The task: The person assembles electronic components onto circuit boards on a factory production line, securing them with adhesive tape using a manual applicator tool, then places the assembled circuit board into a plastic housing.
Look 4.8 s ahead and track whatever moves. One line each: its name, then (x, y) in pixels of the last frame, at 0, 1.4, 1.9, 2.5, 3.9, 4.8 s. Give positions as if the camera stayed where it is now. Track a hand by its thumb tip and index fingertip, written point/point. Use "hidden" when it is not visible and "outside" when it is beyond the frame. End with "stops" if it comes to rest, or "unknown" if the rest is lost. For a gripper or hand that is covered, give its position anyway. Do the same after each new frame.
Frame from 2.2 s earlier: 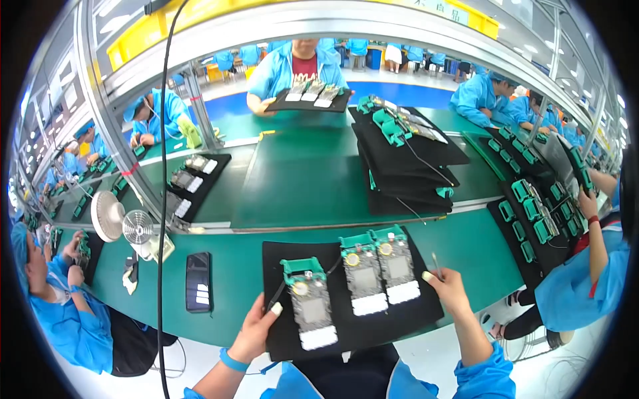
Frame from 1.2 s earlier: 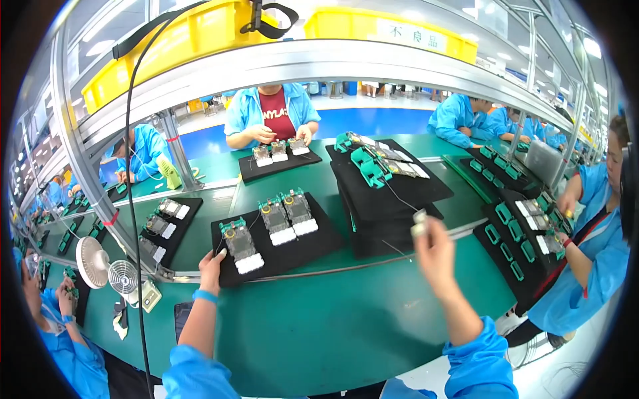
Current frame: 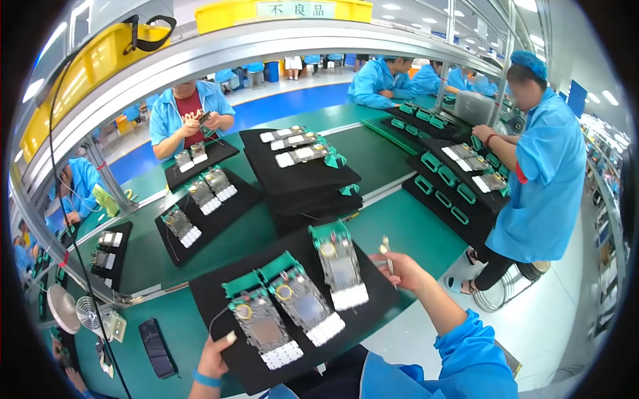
black foam tray with circuit boards: (295, 309) (309, 309) stops
circuit board with green housing: (260, 321) (277, 344) (269, 344) (269, 343) (263, 330) (256, 323)
circuit board with green housing: (303, 299) (315, 304) (315, 304) (315, 304) (315, 304) (324, 318)
metal tweezers: (387, 256) (308, 317) (285, 335) (290, 324) (332, 282) (321, 295)
left hand: (233, 333)/(236, 319) (261, 345)/(258, 341) (269, 344)/(267, 337) (272, 346)/(267, 338) (260, 332)/(255, 327) (304, 323)/(303, 312)
right hand: (383, 248)/(370, 258) (293, 326)/(291, 331) (291, 339)/(279, 332) (293, 331)/(281, 320) (331, 296)/(330, 282) (326, 301)/(321, 310)

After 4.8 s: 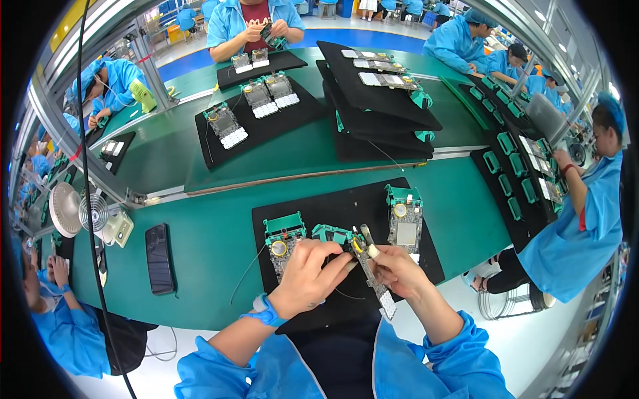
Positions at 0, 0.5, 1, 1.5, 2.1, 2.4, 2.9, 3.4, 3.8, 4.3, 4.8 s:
circuit board with green housing: (367, 267) (362, 275) (352, 268) (352, 269) (353, 269) (354, 269) (354, 268) (354, 266) (342, 235) stops
circuit board with green housing: (404, 221) (404, 221) (404, 221) (404, 221) (404, 221) (404, 221) (404, 221) (404, 221) (405, 233) (422, 253) (404, 249)
metal tweezers: (367, 239) (372, 239) (369, 250) (358, 268) (360, 268) (366, 259) (369, 271) (363, 269) (421, 214) (418, 233) (416, 232)
left hand: (343, 267)/(348, 255) (330, 274)/(339, 265) (339, 270)/(346, 263) (336, 272)/(343, 262) (338, 273)/(341, 261) (339, 275)/(342, 264) (340, 276)/(340, 266) (338, 271)/(338, 263) (374, 241)/(378, 227) (400, 252)/(406, 242) (385, 246)/(392, 239)
right hand: (371, 248)/(362, 256) (368, 250)/(361, 259) (363, 257)/(363, 252) (364, 270)/(359, 258) (361, 273)/(355, 260) (366, 270)/(363, 248) (384, 284)/(366, 267) (377, 280)/(369, 258) (415, 225)/(408, 227) (417, 243)/(411, 247) (409, 244)/(415, 229)

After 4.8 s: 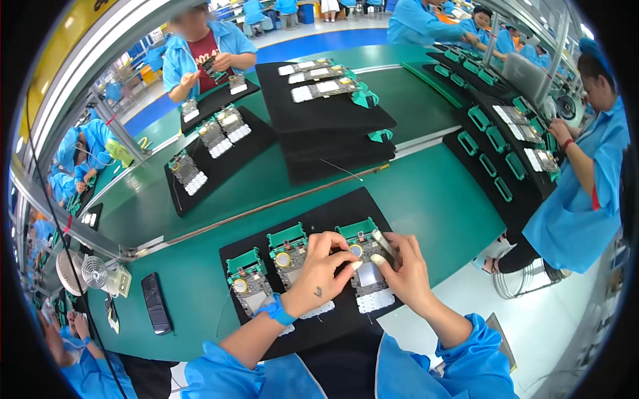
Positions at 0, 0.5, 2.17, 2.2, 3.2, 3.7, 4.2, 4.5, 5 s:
black foam tray with circuit boards: (310, 269) (310, 269) (310, 269) (310, 269) (310, 269) (315, 279) (203, 198) (207, 160) (208, 163)
circuit board with green housing: (253, 289) (253, 289) (253, 289) (253, 289) (253, 289) (254, 301) (157, 230) (174, 183) (168, 183)
circuit board with green housing: (295, 264) (295, 264) (295, 264) (295, 264) (295, 264) (298, 278) (182, 196) (197, 157) (188, 156)
circuit board with green housing: (366, 269) (371, 271) (369, 270) (369, 270) (369, 271) (368, 272) (240, 177) (238, 141) (224, 141)
metal tweezers: (385, 245) (377, 265) (389, 245) (390, 245) (379, 271) (413, 254) (265, 152) (244, 113) (317, 131)
left hand: (351, 267)/(356, 259) (358, 272)/(359, 262) (354, 274)/(355, 263) (354, 274)/(355, 263) (358, 274)/(356, 266) (238, 316)/(230, 308) (159, 247)/(157, 232) (168, 198)/(164, 195) (187, 202)/(179, 192)
right hand: (380, 259)/(383, 243) (382, 270)/(378, 260) (389, 258)/(384, 240) (390, 258)/(385, 240) (392, 288)/(374, 268) (402, 267)/(409, 261) (272, 160)/(279, 159) (251, 132)/(256, 126) (308, 138)/(308, 146)

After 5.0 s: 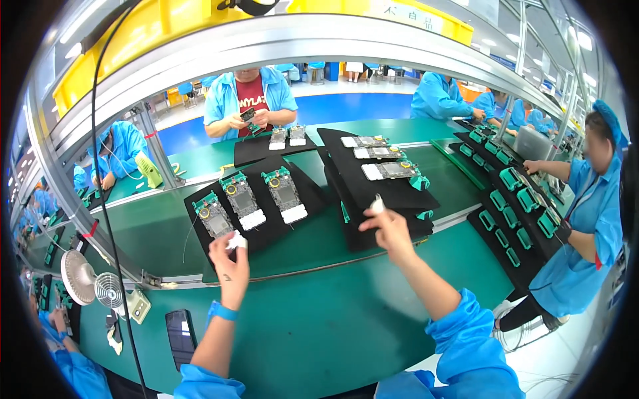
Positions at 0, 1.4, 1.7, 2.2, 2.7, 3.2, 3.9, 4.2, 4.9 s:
circuit board with green housing: (391, 172) (353, 333) (348, 341) (353, 340) (347, 352) stops
metal tweezers: (379, 205) (388, 317) (381, 325) (363, 323) (370, 334) (350, 351) (372, 331) (375, 335) (360, 354)
left hand: (239, 247)/(232, 235) (328, 344)/(323, 332) (336, 343)/(330, 335) (333, 345)/(332, 337) (331, 356)/(330, 349) (332, 356)/(336, 348) (334, 357)/(332, 351) stops
right hand: (373, 211)/(367, 216) (400, 319)/(394, 310) (391, 332)/(380, 320) (362, 340)/(352, 338) (361, 345)/(357, 344) (354, 353)/(346, 345) (372, 341)/(367, 327) (380, 345)/(371, 329) (372, 364)/(348, 353)

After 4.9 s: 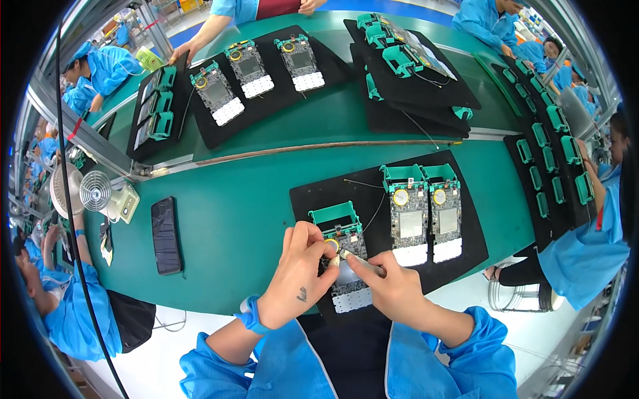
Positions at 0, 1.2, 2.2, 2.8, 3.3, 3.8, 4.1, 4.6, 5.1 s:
circuit board with green housing: (344, 259) (319, 223) stops
circuit board with green housing: (407, 214) (417, 228) (393, 252) (392, 252) (391, 250) (391, 250) (390, 250) (386, 250) (376, 221)
metal tweezers: (364, 264) (414, 215) (396, 246) (397, 248) (415, 231) (414, 244) (411, 248) (398, 255) (460, 196)
left hand: (332, 266)/(330, 257) (390, 229)/(402, 210) (375, 247)/(384, 239) (373, 252)/(381, 240) (372, 256)/(372, 245) (372, 254)/(371, 245) (373, 255)/(371, 246) (373, 253)/(371, 245) (429, 220)/(437, 207)
right hand: (376, 280)/(350, 260) (418, 229)/(408, 226) (398, 249)/(397, 234) (393, 254)/(394, 239) (413, 248)/(414, 221) (416, 261)/(412, 236) (413, 265)/(405, 241) (403, 269)/(391, 244) (457, 205)/(448, 204)

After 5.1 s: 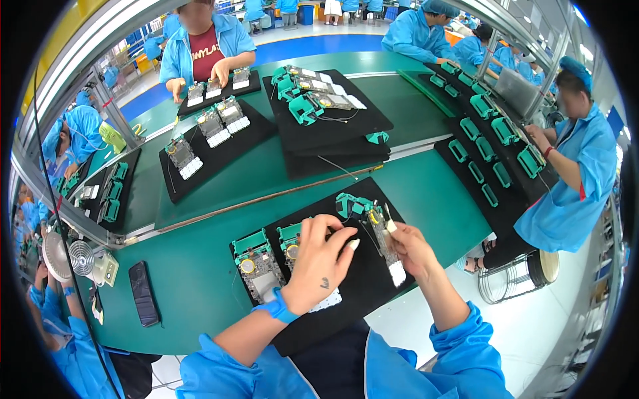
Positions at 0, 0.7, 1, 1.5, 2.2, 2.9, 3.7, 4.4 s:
black foam tray with circuit boards: (324, 264) (324, 264) (324, 264) (324, 264) (324, 264) (324, 264) (307, 272) (242, 253)
circuit board with green housing: (260, 271) (260, 271) (260, 271) (260, 271) (260, 271) (260, 271) (241, 288) (177, 262)
circuit board with green housing: (300, 254) (300, 254) (300, 254) (300, 254) (300, 254) (300, 254) (280, 279) (205, 246)
circuit board with green housing: (381, 239) (370, 256) (370, 256) (370, 257) (374, 256) (370, 256) (332, 269) (236, 232)
metal tweezers: (388, 216) (381, 240) (366, 255) (370, 253) (389, 244) (383, 262) (404, 232) (346, 224)
left hand: (350, 247)/(352, 234) (354, 254)/(359, 239) (351, 256)/(357, 239) (354, 261)/(353, 251) (355, 261)/(354, 252) (357, 261)/(353, 255) (225, 302)/(227, 294) (187, 299)/(175, 276)
right hand: (387, 226)/(378, 227) (376, 249)/(378, 241) (373, 260)/(370, 247) (372, 263)/(370, 250) (393, 254)/(388, 234) (389, 278)/(373, 258) (389, 247)/(400, 249) (337, 233)/(349, 227)

